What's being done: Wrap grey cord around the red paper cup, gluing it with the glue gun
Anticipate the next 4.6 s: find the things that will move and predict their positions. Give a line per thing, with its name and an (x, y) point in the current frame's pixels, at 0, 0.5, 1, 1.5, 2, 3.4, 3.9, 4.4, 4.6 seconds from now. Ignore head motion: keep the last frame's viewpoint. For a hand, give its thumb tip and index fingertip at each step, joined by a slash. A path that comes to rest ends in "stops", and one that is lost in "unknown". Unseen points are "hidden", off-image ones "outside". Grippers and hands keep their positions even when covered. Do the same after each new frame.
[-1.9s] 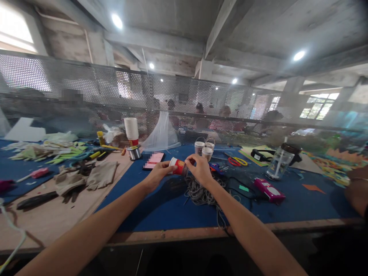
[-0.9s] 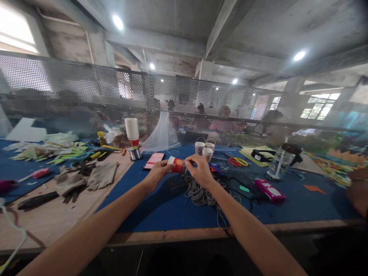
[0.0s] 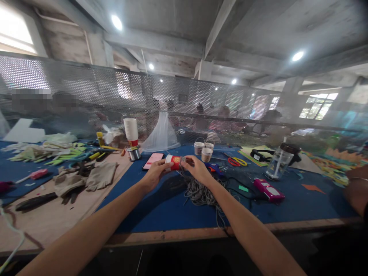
blue glue gun: (213, 168) (213, 168) (213, 168) (213, 168) (213, 168) (210, 166) (207, 150) (201, 152) (199, 153)
right hand: (180, 163)/(182, 159) (180, 167)/(181, 155) (180, 168)/(181, 155) (180, 168)/(180, 156) (179, 169)/(180, 157) (212, 167)/(217, 171) (205, 154)/(207, 158) (197, 159)/(197, 159) (195, 161)/(194, 161)

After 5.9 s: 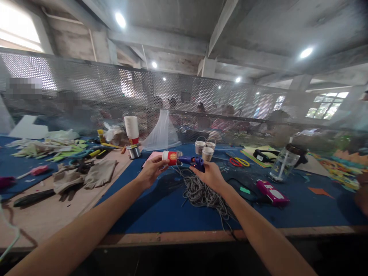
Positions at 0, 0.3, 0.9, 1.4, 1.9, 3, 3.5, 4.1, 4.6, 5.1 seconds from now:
blue glue gun: (194, 162) (194, 162) (194, 163) (194, 163) (194, 163) (197, 163) (197, 163) (198, 161) (204, 155) (209, 156)
right hand: (190, 168)/(192, 164) (190, 168)/(193, 166) (190, 168)/(194, 167) (189, 169)/(194, 167) (189, 169)/(193, 166) (191, 168)/(194, 166) (191, 168)/(195, 165) (190, 167)/(194, 167) (197, 159)/(198, 164) (204, 158)/(208, 161)

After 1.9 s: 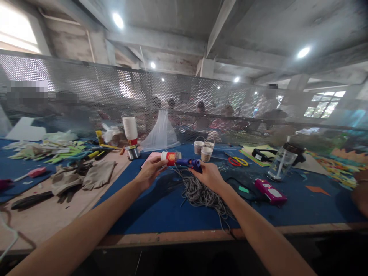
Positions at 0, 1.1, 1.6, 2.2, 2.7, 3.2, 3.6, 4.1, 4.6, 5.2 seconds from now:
blue glue gun: (191, 163) (195, 163) (195, 163) (195, 161) (201, 156) (207, 156) (211, 161) (212, 167) stops
right hand: (188, 169)/(191, 166) (189, 168)/(193, 166) (190, 168)/(193, 165) (189, 167)/(192, 167) (195, 159)/(196, 164) (203, 158)/(207, 161) (209, 161)/(213, 170) (210, 163)/(214, 163) (175, 171)/(178, 168) (182, 166)/(182, 168)

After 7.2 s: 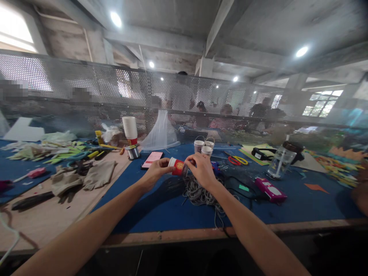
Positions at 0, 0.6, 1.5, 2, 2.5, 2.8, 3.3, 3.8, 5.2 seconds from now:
red paper cup: (178, 167) (179, 168) (179, 170) (179, 166) (176, 160) (174, 163) (173, 161) (167, 157) (169, 157)
blue glue gun: (214, 166) (214, 166) (214, 166) (214, 166) (214, 166) (214, 166) (214, 166) (214, 166) (204, 147)
left hand: (175, 168)/(174, 166) (175, 169)/(174, 166) (175, 171)/(174, 168) (174, 169)/(173, 165) (170, 165)/(171, 159) (170, 162)/(172, 161) (169, 161)/(169, 158) (164, 157)/(163, 155) (165, 157)/(165, 154)
right hand: (185, 161)/(185, 163) (185, 161)/(185, 163) (184, 163)/(185, 165) (191, 155)/(187, 158) (182, 161)/(184, 156) (181, 164)/(181, 157) (185, 160)/(185, 163) (180, 169)/(181, 175) (207, 155)/(209, 148)

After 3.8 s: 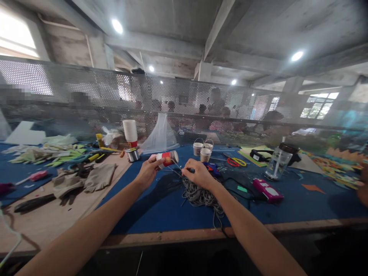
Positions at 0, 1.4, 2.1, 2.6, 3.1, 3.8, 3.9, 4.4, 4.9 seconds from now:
blue glue gun: (212, 168) (202, 150) (200, 158) (198, 158) (200, 159) (199, 159) (198, 160) (193, 164) (193, 166)
right hand: (180, 170)/(180, 176) (206, 157)/(208, 150) (200, 164)/(200, 157) (198, 164)/(195, 156) (198, 163)/(197, 157) (196, 165)/(196, 162) (194, 164)/(195, 166) (188, 170)/(191, 171) (187, 171)/(192, 172)

